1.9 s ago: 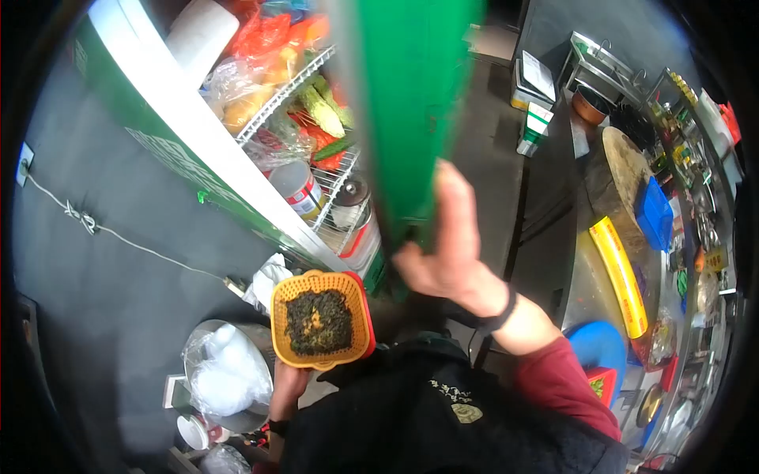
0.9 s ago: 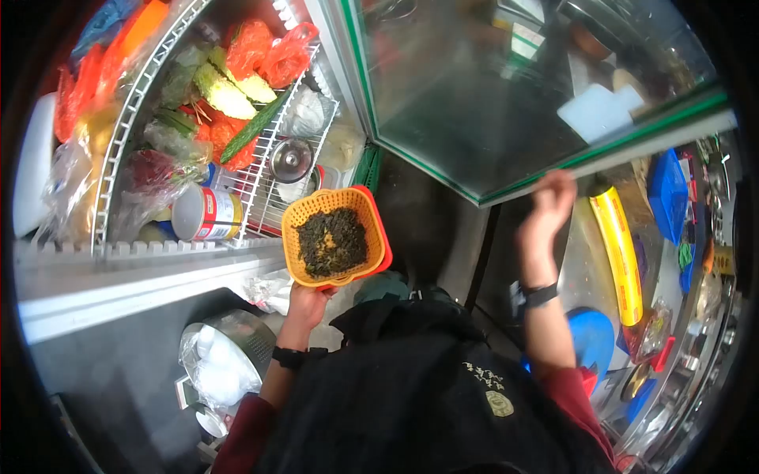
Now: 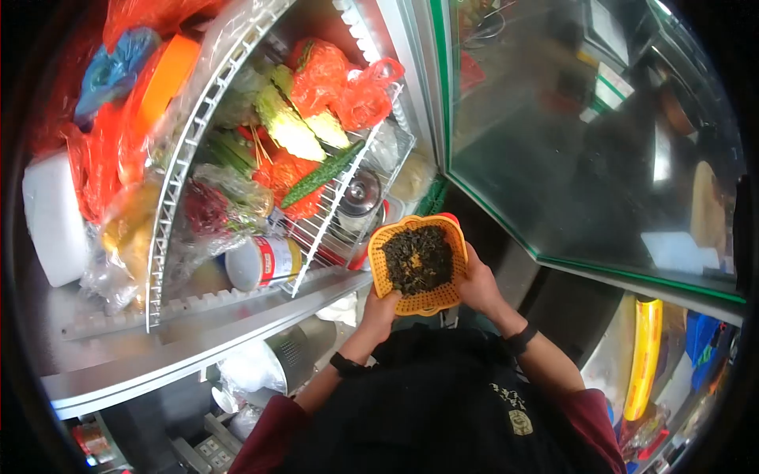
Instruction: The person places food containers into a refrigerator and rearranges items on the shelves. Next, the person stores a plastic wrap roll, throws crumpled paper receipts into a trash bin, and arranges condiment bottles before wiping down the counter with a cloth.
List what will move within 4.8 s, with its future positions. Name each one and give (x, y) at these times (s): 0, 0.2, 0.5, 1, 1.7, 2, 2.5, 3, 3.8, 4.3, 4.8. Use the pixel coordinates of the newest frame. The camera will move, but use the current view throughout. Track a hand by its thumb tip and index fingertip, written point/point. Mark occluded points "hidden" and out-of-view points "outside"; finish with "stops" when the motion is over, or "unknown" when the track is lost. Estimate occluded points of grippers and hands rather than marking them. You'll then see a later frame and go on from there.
yellow basket of dark pickled greens nested in a red container: (417, 263) (414, 257) (417, 237) (481, 252) (437, 321) (424, 289) (401, 277) (409, 298) (410, 274) (431, 231) (418, 195)
red container of chopped green onions: outside outside outside outside (549, 468) (539, 396) (488, 249) (420, 181) (430, 162) stops
left hand: (399, 291)/(396, 276) (396, 291)/(396, 273) (406, 274)/(414, 271) (451, 288)/(459, 276) (417, 357)/(424, 342) (409, 322)/(413, 310) (395, 307)/(395, 295) (395, 312)/(395, 308) (402, 288)/(402, 286) (420, 251)/(416, 243) (411, 227)/(407, 224)
right hand: (457, 273)/(461, 240) (453, 270)/(459, 234) (501, 301)/(522, 275) outside outside (530, 422)/(532, 411) (507, 273)/(505, 264) (432, 180)/(433, 179) (427, 176)/(434, 178) (455, 241)/(458, 231) (443, 211)/(447, 206)

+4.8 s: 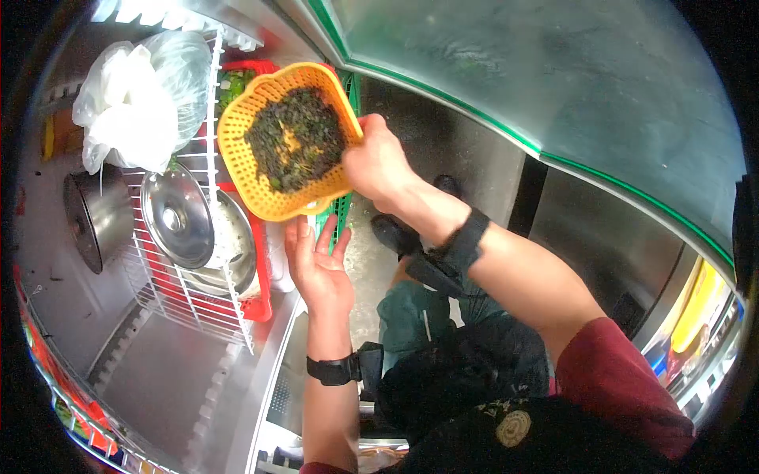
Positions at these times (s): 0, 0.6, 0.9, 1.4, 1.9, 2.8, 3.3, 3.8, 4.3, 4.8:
yellow basket of dark pickled greens nested in a red container: (291, 140) (261, 117) (285, 132) (248, 106) (232, 101) (246, 104) stops
left hand: (304, 229)/(296, 214) (324, 268)/(322, 246) (323, 264)/(326, 242) (327, 274)/(328, 251) (315, 291)/(319, 264) (333, 319)/(340, 285) (404, 421)/(380, 381) (331, 458)/(306, 426) (309, 462)/(291, 438) (311, 463)/(299, 437)
right hand: (356, 151)/(360, 133) (311, 135)/(326, 113) (344, 151)/(353, 129) (285, 121)/(303, 96) (237, 131)/(256, 111) (353, 174)/(357, 164) (616, 277)/(614, 260) outside/(628, 473) unknown

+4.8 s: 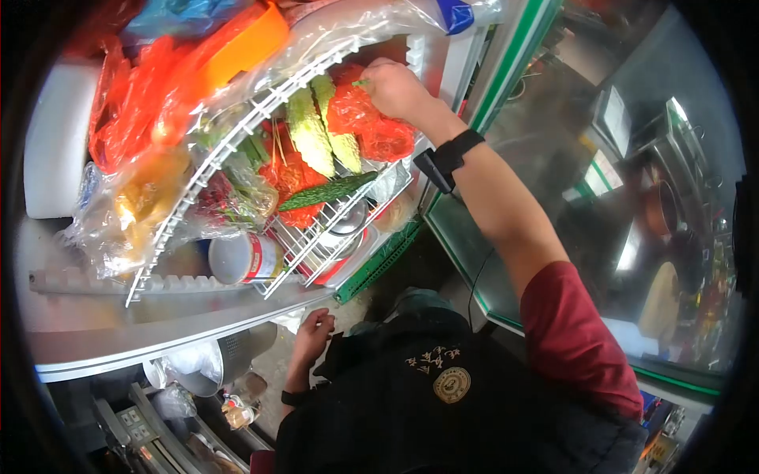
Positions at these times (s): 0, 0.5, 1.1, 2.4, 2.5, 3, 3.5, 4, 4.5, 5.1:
green-framed glass refrigerator door: (611, 201) (611, 201) (611, 201) (611, 201) (611, 201) (611, 201) (611, 201) (604, 224) (555, 297) (474, 206)
blue plastic basket: (638, 404) (638, 404) (638, 404) (689, 388) (704, 391) (664, 380) (655, 377) (655, 377) hidden hidden
left hand: (330, 320)/(328, 312) (350, 292)/(350, 284) (429, 308)/(432, 301) (468, 310)/(464, 301) (466, 311)/(462, 301) (476, 320)/(472, 310) (449, 328)/(444, 318) (385, 324)/(384, 312) (344, 337)/(346, 327) (303, 343)/(304, 337)
right hand: (370, 86)/(365, 83) (420, 224)/(415, 220) (583, 438)/(587, 434) (658, 421)/(670, 415) (671, 416)/(686, 408) (657, 392)/(667, 385) (654, 386)/(659, 392) (655, 383)/(657, 355) (617, 422)/(625, 393) (454, 347)/(457, 339)

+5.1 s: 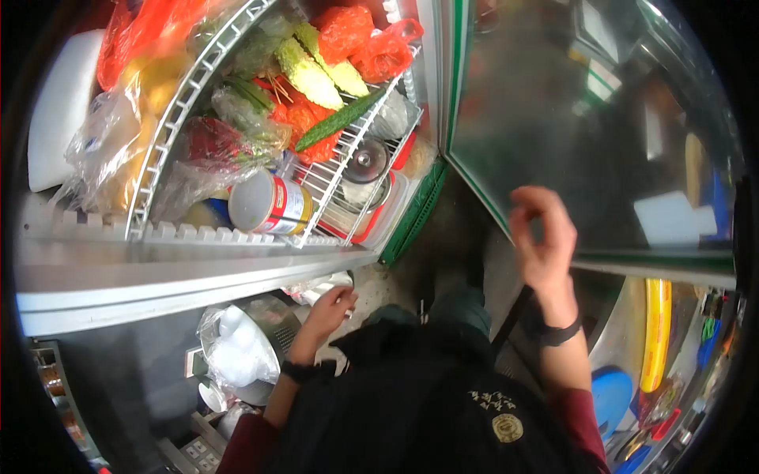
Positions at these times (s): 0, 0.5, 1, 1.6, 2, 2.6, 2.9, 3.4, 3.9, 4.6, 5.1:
plastic-wrapped green gourds: (255, 50) (255, 50) (230, 56) (294, 28) (306, 26) outside (312, 13) (328, 7) stops
left hand: (354, 296)/(354, 292) (351, 316)/(352, 313) (345, 371)/(347, 367) (362, 349)/(364, 345) (368, 345)/(370, 342) (378, 336)/(379, 335) (378, 338)/(379, 335) (382, 341)/(384, 336) (384, 354)/(384, 345) (375, 348)/(382, 342) (376, 342)/(376, 331)
right hand: (526, 215)/(525, 197) (425, 166)/(416, 138) (260, 58)/(256, 45) (326, 38)/(324, 17) (330, 44)/outside outside (310, 11)/outside (265, 80)/(262, 76) (275, 77)/(257, 68) (287, 65)/(282, 64) (266, 71)/(267, 66)

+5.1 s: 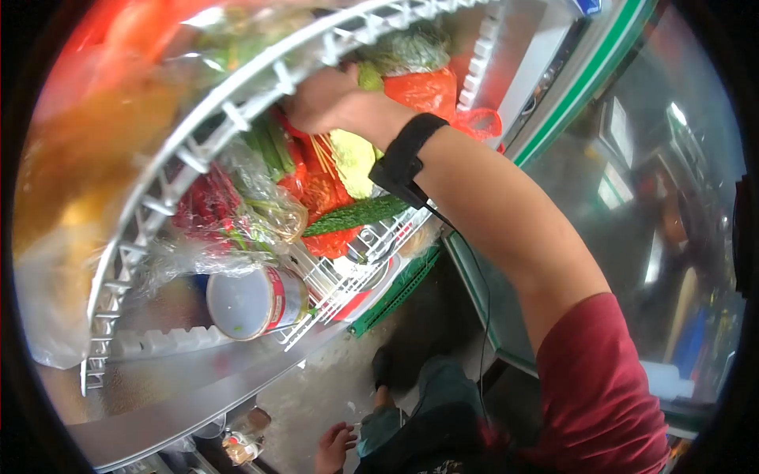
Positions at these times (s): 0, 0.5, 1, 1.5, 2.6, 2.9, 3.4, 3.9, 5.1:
green-framed glass refrigerator door: (629, 219) (629, 219) (629, 219) (629, 219) (629, 219) (629, 219) (629, 219) (629, 219) (683, 234)
plastic-wrapped bundle of green stalks: (270, 147) (269, 156) (309, 176) (249, 229) (249, 229) (249, 229) (249, 229) (249, 229) hidden
clear bag of red chilies: (228, 204) (228, 204) (228, 204) (208, 217) (259, 204) (265, 206) (213, 247) stops
left hand: (346, 441)/(345, 425) (349, 431)/(350, 423) (353, 432)/(353, 425) (346, 438)/(348, 432) (342, 439)/(343, 431) (339, 436)/(340, 427) (319, 424)/(320, 413) (305, 421)/(308, 410) (398, 456)/(400, 442)
right hand: (297, 113)/(299, 103) (225, 144)/(230, 129) (258, 142)/(266, 114) (217, 226)/(192, 214) (228, 172)/(233, 146) (284, 157)/(280, 143) (252, 360)/(216, 330) (347, 398)/(322, 381) outside

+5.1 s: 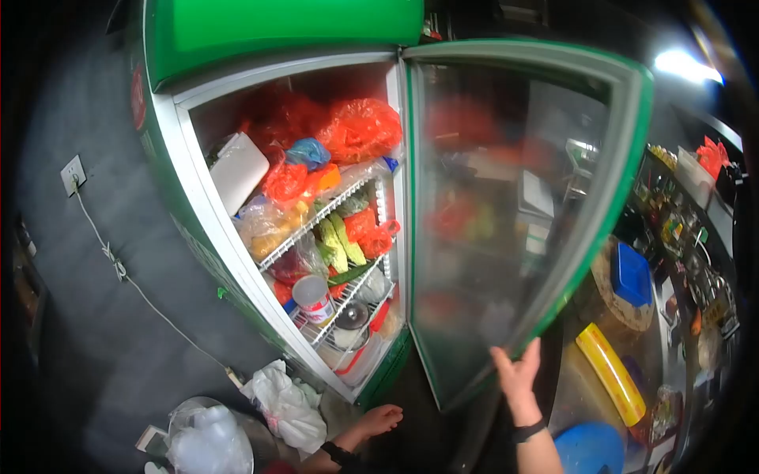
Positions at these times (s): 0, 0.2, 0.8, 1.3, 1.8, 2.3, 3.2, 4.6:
green-framed glass refrigerator door: (510, 213) (374, 179) (342, 247) stops
blue plastic basket: (631, 274) (631, 274) (631, 274) (631, 274) (628, 267) (526, 219) (435, 222) hidden
left hand: (401, 417)/(401, 413) (404, 428)/(403, 423) (428, 398)/(427, 396) (467, 305)/(465, 308) (472, 271)/(470, 275) (470, 228)/(468, 233) (439, 226)/(436, 232) (553, 199)/(553, 202)
right hand: (496, 348)/(518, 330) (438, 374)/(461, 355) (522, 425)/(521, 420) (605, 324)/(608, 316) (629, 285)/(626, 288) (550, 222)/(548, 225) (451, 227)/(454, 231) (558, 232)/(557, 237)

